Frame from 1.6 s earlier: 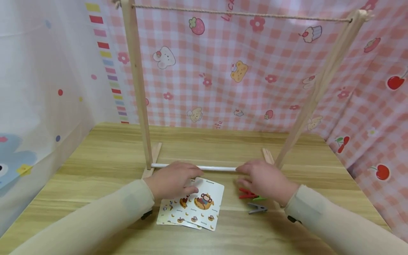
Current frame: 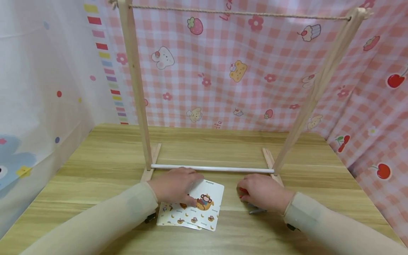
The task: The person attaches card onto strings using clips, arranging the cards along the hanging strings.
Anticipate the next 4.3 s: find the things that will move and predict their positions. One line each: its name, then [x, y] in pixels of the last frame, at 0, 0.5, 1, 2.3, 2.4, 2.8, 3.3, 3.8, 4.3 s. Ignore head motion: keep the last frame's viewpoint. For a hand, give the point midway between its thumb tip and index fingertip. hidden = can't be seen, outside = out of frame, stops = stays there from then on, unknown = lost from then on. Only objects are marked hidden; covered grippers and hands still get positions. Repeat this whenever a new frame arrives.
white monkey card: [204, 204] [204, 204] [202, 200] [201, 157] [200, 151] [197, 136] [192, 117] [190, 100] [191, 80]
red clothespin: [243, 192] [243, 190] [244, 179] [241, 135] [240, 131] [238, 119] [235, 100] [231, 72] [230, 41]
left hand: [201, 187] [201, 183] [199, 178] [195, 145] [194, 141] [190, 125] [185, 108] [183, 90] [181, 71]
right hand: [240, 195] [241, 192] [236, 179] [241, 135] [240, 132] [238, 122] [238, 103] [237, 76] [235, 47]

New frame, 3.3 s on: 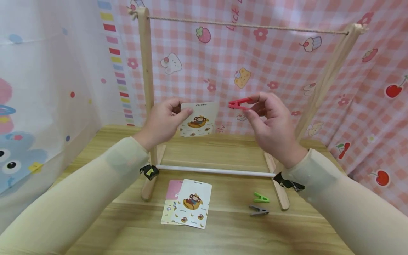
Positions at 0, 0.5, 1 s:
white monkey card: [199, 120] [197, 103] [199, 85]
red clothespin: [240, 104] [237, 79] [238, 51]
left hand: [192, 111] [191, 94] [190, 76]
right hand: [243, 107] [242, 82] [242, 56]

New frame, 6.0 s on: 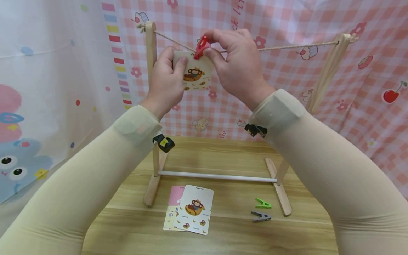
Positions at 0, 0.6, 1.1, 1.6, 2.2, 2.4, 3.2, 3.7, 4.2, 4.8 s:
red clothespin: [201, 47] [202, 46] [202, 44] [202, 43] [203, 43] [202, 40] [199, 31] stops
left hand: [186, 62] [186, 62] [187, 61] [187, 60] [187, 60] [187, 60] [185, 52] [183, 53] [193, 100] [199, 160]

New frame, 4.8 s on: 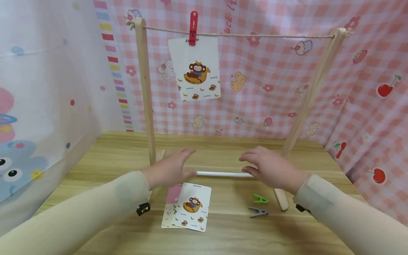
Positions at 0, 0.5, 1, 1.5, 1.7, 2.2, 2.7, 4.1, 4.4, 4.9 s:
white monkey card: [192, 206] [192, 206] [192, 206] [192, 206] [192, 206] [193, 206] [193, 207] [195, 201] [195, 200] [199, 194]
gray clothespin: [259, 212] [259, 212] [259, 212] [259, 212] [259, 212] [259, 212] [258, 212] [252, 204] [249, 202] [245, 191]
left hand: [196, 158] [195, 181] [195, 185] [194, 189] [193, 190] [192, 191] [192, 191] [192, 182] [193, 181] [194, 176]
right hand: [239, 164] [242, 182] [244, 188] [245, 196] [245, 198] [246, 201] [247, 205] [244, 207] [242, 203] [239, 191]

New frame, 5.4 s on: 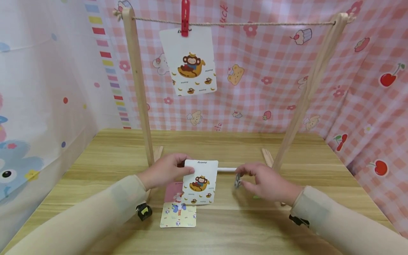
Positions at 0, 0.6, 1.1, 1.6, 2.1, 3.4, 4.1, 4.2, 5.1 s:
white monkey card: [200, 183] [202, 167] [204, 155] [208, 143] [214, 128] [221, 103] [225, 93] [225, 93] [228, 89]
gray clothespin: [238, 181] [234, 163] [235, 147] [234, 135] [238, 121] [246, 89] [249, 77] [249, 77] [251, 73]
left hand: [194, 168] [194, 158] [196, 148] [199, 137] [202, 124] [211, 96] [217, 89] [218, 89] [220, 85]
right hand: [236, 176] [235, 159] [237, 145] [238, 134] [242, 122] [252, 91] [254, 80] [255, 78] [257, 74]

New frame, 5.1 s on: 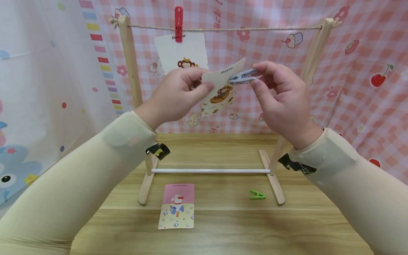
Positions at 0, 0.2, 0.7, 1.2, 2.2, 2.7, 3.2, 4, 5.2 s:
white monkey card: [221, 92] [224, 87] [227, 70] [228, 67] [219, 68] [220, 70] stops
gray clothespin: [242, 76] [243, 73] [247, 46] [250, 25] [241, 29] [236, 32] [235, 33] [235, 35] [234, 39]
left hand: [214, 88] [213, 82] [215, 67] [216, 60] [211, 59] [212, 60] stops
right hand: [248, 77] [248, 74] [253, 45] [254, 24] [242, 28] [238, 31] [238, 31] [237, 32] [236, 36]

